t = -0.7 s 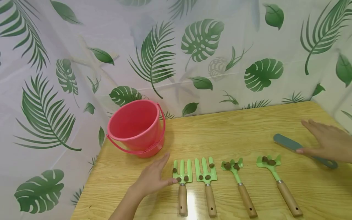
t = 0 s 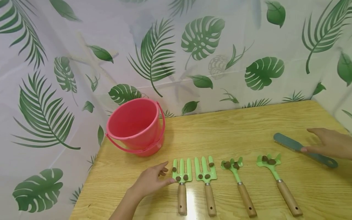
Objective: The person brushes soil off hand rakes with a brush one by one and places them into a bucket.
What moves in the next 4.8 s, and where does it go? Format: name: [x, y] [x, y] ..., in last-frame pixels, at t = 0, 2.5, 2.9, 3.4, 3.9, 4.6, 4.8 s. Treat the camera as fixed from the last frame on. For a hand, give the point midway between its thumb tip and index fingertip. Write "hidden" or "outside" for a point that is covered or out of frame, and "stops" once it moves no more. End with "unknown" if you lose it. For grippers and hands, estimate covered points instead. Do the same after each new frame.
green hand rake with wooden handle: [182, 182] [181, 182] [179, 182] [177, 182] [178, 182] [178, 178] [178, 174]
grey-blue long-handled brush: [304, 150] [306, 149] [312, 149] [313, 148] [309, 147] [307, 141] [306, 139]
left hand: [177, 165] [182, 185] [185, 186] [187, 183] [184, 177] [182, 174] [183, 171]
right hand: [299, 136] [302, 153] [303, 151] [302, 148] [297, 147] [298, 141] [296, 140]

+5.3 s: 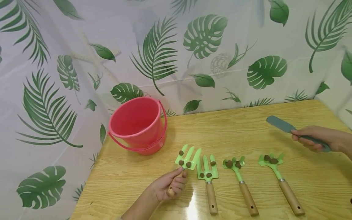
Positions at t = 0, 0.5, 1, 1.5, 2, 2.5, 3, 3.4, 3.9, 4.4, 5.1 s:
green hand rake with wooden handle: [184, 168] [189, 164] [198, 162] [210, 161] [212, 163] [211, 162] [212, 163] [210, 164] [207, 163] [208, 163] [210, 161]
grey-blue long-handled brush: [296, 133] [271, 132] [253, 142] [236, 157] [232, 161] [233, 158] [237, 148] [240, 142] [243, 140] [241, 141] [232, 158]
left hand: [187, 166] [192, 163] [201, 160] [213, 160] [217, 163] [216, 162] [215, 164] [213, 165] [211, 165] [212, 164] [214, 162]
right hand: [290, 135] [271, 135] [254, 144] [239, 158] [235, 161] [234, 159] [236, 150] [238, 144] [240, 142] [239, 143] [233, 157]

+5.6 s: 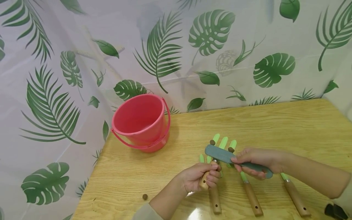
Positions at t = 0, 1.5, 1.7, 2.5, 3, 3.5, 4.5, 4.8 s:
grey-blue long-handled brush: [237, 161] [249, 144] [250, 143] [244, 146] [240, 157] [240, 162] [245, 150] [249, 145]
right hand: [238, 161] [245, 145] [247, 144] [243, 147] [241, 158] [241, 162] [244, 150] [248, 145]

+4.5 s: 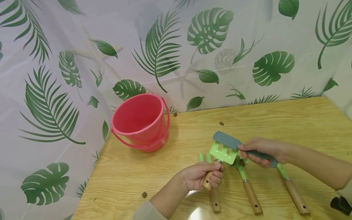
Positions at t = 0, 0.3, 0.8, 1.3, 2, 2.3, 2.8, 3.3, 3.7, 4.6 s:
green hand rake with wooden handle: [219, 160] [220, 161] [220, 161] [213, 158] [206, 152] [203, 149] [203, 147] [209, 146] [210, 147] [210, 149]
grey-blue long-handled brush: [244, 149] [248, 144] [254, 140] [257, 139] [255, 136] [254, 136] [245, 139] [231, 147] [229, 151] [238, 146]
left hand: [222, 162] [223, 163] [223, 164] [217, 160] [203, 155] [199, 151] [199, 150] [204, 151] stops
right hand: [244, 149] [247, 144] [250, 141] [254, 140] [252, 138] [251, 138] [242, 141] [230, 149] [227, 152] [234, 148]

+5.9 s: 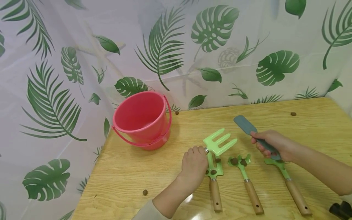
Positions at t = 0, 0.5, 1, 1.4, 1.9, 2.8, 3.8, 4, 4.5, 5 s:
green hand rake with wooden handle: [208, 150] [208, 148] [211, 147] [214, 147] [214, 148] [214, 150] [214, 150] [214, 151] [211, 151] [199, 140]
grey-blue long-handled brush: [257, 136] [260, 130] [247, 136] [241, 142] [236, 149] [235, 154] [244, 151] [246, 150] [257, 143] [266, 137]
left hand: [204, 151] [204, 150] [205, 150] [208, 149] [209, 150] [209, 152] [209, 153] [208, 153] [205, 153] [197, 142]
right hand: [250, 136] [252, 131] [242, 137] [237, 142] [233, 150] [232, 154] [240, 153] [242, 152] [252, 143] [259, 137]

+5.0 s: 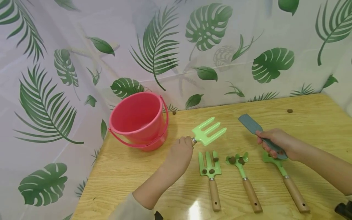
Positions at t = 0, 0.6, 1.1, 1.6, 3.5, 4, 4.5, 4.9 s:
green hand rake with wooden handle: [196, 139] [165, 130] [144, 125] [136, 118] hidden hidden [140, 128] [143, 126]
grey-blue long-handled brush: [262, 135] [269, 134] [270, 135] [273, 135] [272, 135] [272, 135] [273, 136] [274, 137]
left hand: [194, 141] [168, 134] [149, 131] [140, 123] unknown
right hand: [256, 135] [262, 134] [262, 135] [265, 136] stops

